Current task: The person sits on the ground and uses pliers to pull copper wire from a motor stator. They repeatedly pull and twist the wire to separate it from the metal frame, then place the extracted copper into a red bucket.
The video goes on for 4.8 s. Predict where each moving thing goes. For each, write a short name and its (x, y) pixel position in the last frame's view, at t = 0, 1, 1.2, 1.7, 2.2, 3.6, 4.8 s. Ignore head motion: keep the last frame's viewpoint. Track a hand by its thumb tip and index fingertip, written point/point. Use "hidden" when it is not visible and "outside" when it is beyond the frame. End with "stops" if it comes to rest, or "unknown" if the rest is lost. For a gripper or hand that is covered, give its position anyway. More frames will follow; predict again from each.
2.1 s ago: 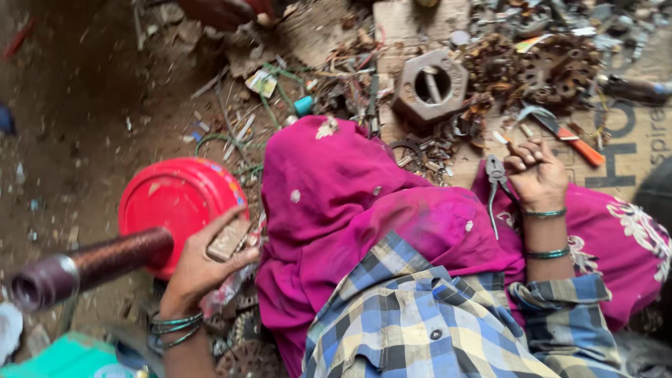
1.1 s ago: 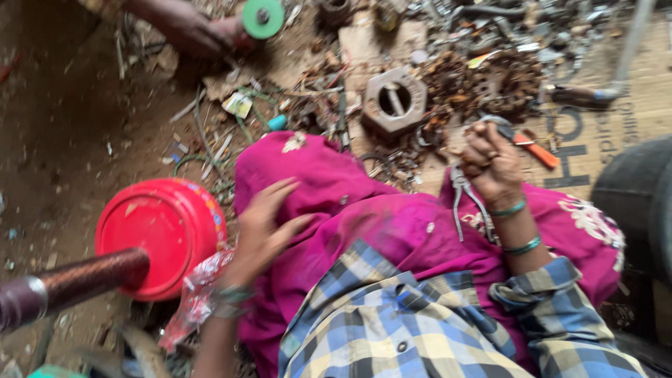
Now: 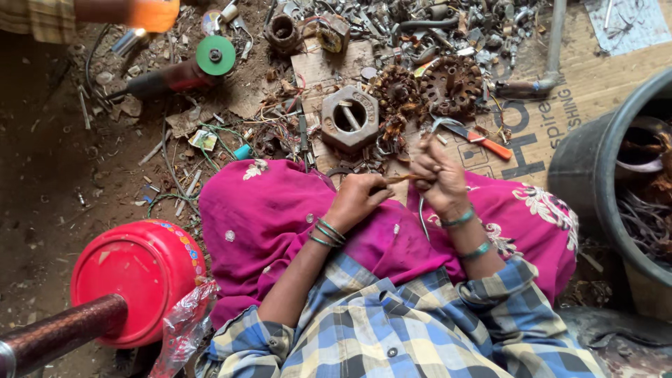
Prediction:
copper winding bundle with white insulation: (393, 134) (393, 134) (393, 134) (403, 133) (396, 119) (413, 120) (421, 124)
left hand: (384, 193)/(381, 191) (360, 104)/(323, 63) (378, 110)/(352, 73) (384, 121)/(365, 83) (397, 130)/(379, 85) (380, 111)/(372, 77) (409, 140)/(405, 124)
right hand: (442, 141)/(428, 149) (665, 94)/(637, 88) (501, 86)/(487, 86) (425, 130)/(421, 119) (408, 110)/(407, 106) (439, 93)/(436, 89) (445, 97)/(442, 96)

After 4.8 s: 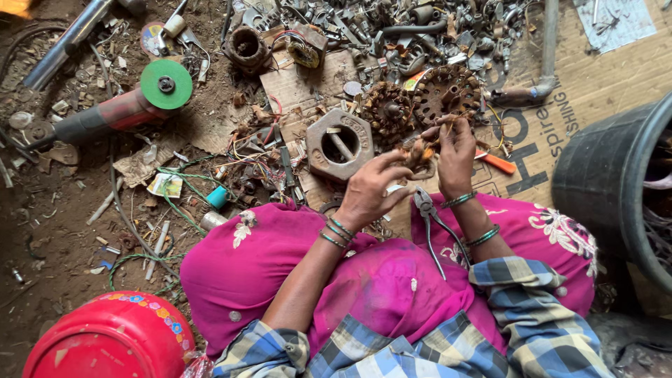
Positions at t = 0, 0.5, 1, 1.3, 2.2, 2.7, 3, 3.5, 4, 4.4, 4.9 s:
copper winding bundle with white insulation: (418, 158) (395, 145) (389, 144) (376, 149) (384, 156) (380, 150) (401, 154) (391, 147) (379, 153) (386, 163) (380, 167)
left hand: (411, 185)/(405, 168) (388, 158)/(384, 148) (381, 153)/(368, 145) (364, 143)/(365, 137) (386, 165)/(373, 129) (385, 156)/(375, 137) (391, 167)/(394, 150) (383, 154)/(383, 140) (370, 145)/(369, 132) (383, 162)/(382, 136) (357, 142)/(361, 149)
right hand: (442, 125)/(437, 123) (420, 132)/(419, 111) (396, 153)/(388, 141) (393, 158)/(389, 144) (410, 153)/(391, 151) (402, 151)/(392, 140) (414, 141)/(407, 137) (418, 140)/(399, 137) (404, 154)/(387, 151) (403, 156)/(388, 152) (392, 167)/(385, 154)

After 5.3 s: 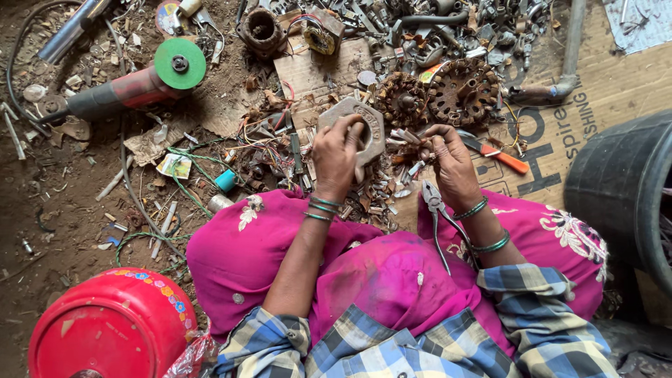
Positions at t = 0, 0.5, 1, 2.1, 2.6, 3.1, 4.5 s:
copper winding bundle with white insulation: (413, 151) (410, 166) (391, 170) (396, 164) (400, 179) (402, 191) (407, 159)
left hand: (362, 128)/(358, 118) (400, 158)/(398, 149) (386, 146)/(385, 142) (386, 144)/(391, 138) (389, 158)/(401, 155) (389, 178)/(404, 170) (394, 161)/(396, 154)
right hand: (436, 136)/(427, 133) (424, 144)/(417, 140) (406, 157)/(394, 152) (405, 154)/(400, 146) (414, 156)/(404, 155) (413, 168)/(406, 170) (412, 153)/(414, 138)

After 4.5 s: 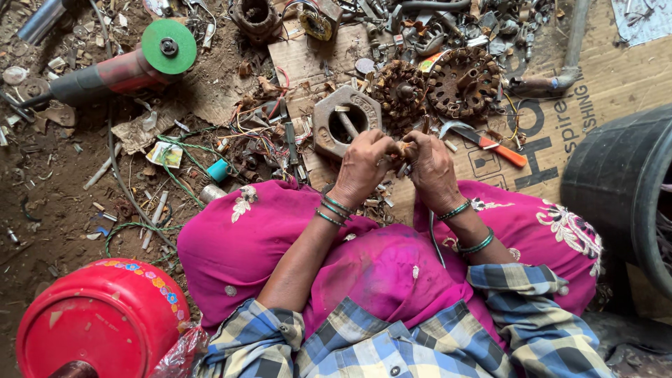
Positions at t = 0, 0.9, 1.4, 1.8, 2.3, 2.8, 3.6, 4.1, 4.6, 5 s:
copper winding bundle with white insulation: (403, 154) (409, 153) (414, 177) (395, 169) (411, 155) (406, 154) (413, 156) (415, 164) (419, 174) (416, 169)
left hand: (390, 156)/(392, 150) (366, 133)/(359, 104) (395, 159)/(406, 154) (391, 157)/(386, 151) (386, 136)/(382, 131) (393, 154)/(389, 149) (350, 124)/(350, 106) (368, 129)/(371, 114) (347, 115)/(339, 111) (400, 154)/(404, 144)
right hand: (409, 148)/(411, 133) (435, 136)/(430, 133) (428, 142)/(418, 142) (403, 160)/(399, 154) (430, 141)/(430, 136) (413, 146)/(413, 140) (435, 134)/(426, 133) (432, 131)/(424, 132) (427, 140)/(418, 139) (432, 135)/(424, 134)

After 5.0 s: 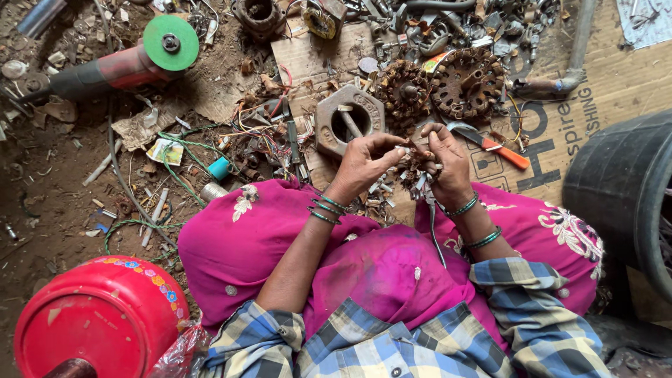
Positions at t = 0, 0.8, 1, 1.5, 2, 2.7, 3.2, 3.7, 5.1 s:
left hand: (403, 153)/(407, 143) (398, 152)/(405, 162) (403, 155)/(409, 153) (401, 147)/(397, 146) (396, 145)/(397, 153) (398, 162)/(399, 161) (391, 149)/(396, 146) (394, 164)/(388, 152) (382, 137)/(374, 134)
right hand: (434, 134)/(426, 133) (432, 138)/(422, 137) (429, 142)/(418, 140) (428, 136)/(420, 136) (425, 139)/(417, 137) (423, 141)/(414, 141) (423, 142)/(415, 140) (423, 140)/(414, 141) (443, 131)/(435, 131)

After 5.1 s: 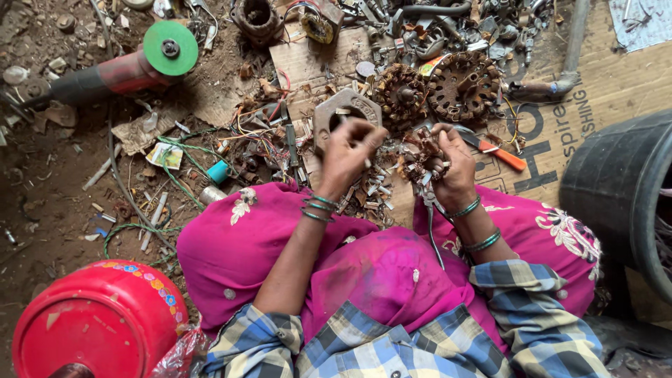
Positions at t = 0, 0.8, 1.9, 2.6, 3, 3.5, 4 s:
copper winding bundle with white insulation: (422, 158) (430, 158) (422, 168) (424, 162) (422, 165) (423, 164) (448, 140)
left hand: (383, 136)/(374, 133) (406, 168)/(411, 164) (401, 151)/(402, 163) (406, 161)/(400, 147) (395, 166)/(406, 152) (402, 159)/(398, 154) (360, 135)/(360, 126)
right hand: (445, 130)/(436, 131) (452, 133)/(442, 130) (456, 139)/(448, 138) (446, 127)/(437, 127) (440, 130)/(432, 129) (450, 128)/(440, 128) (482, 118)/(471, 115)

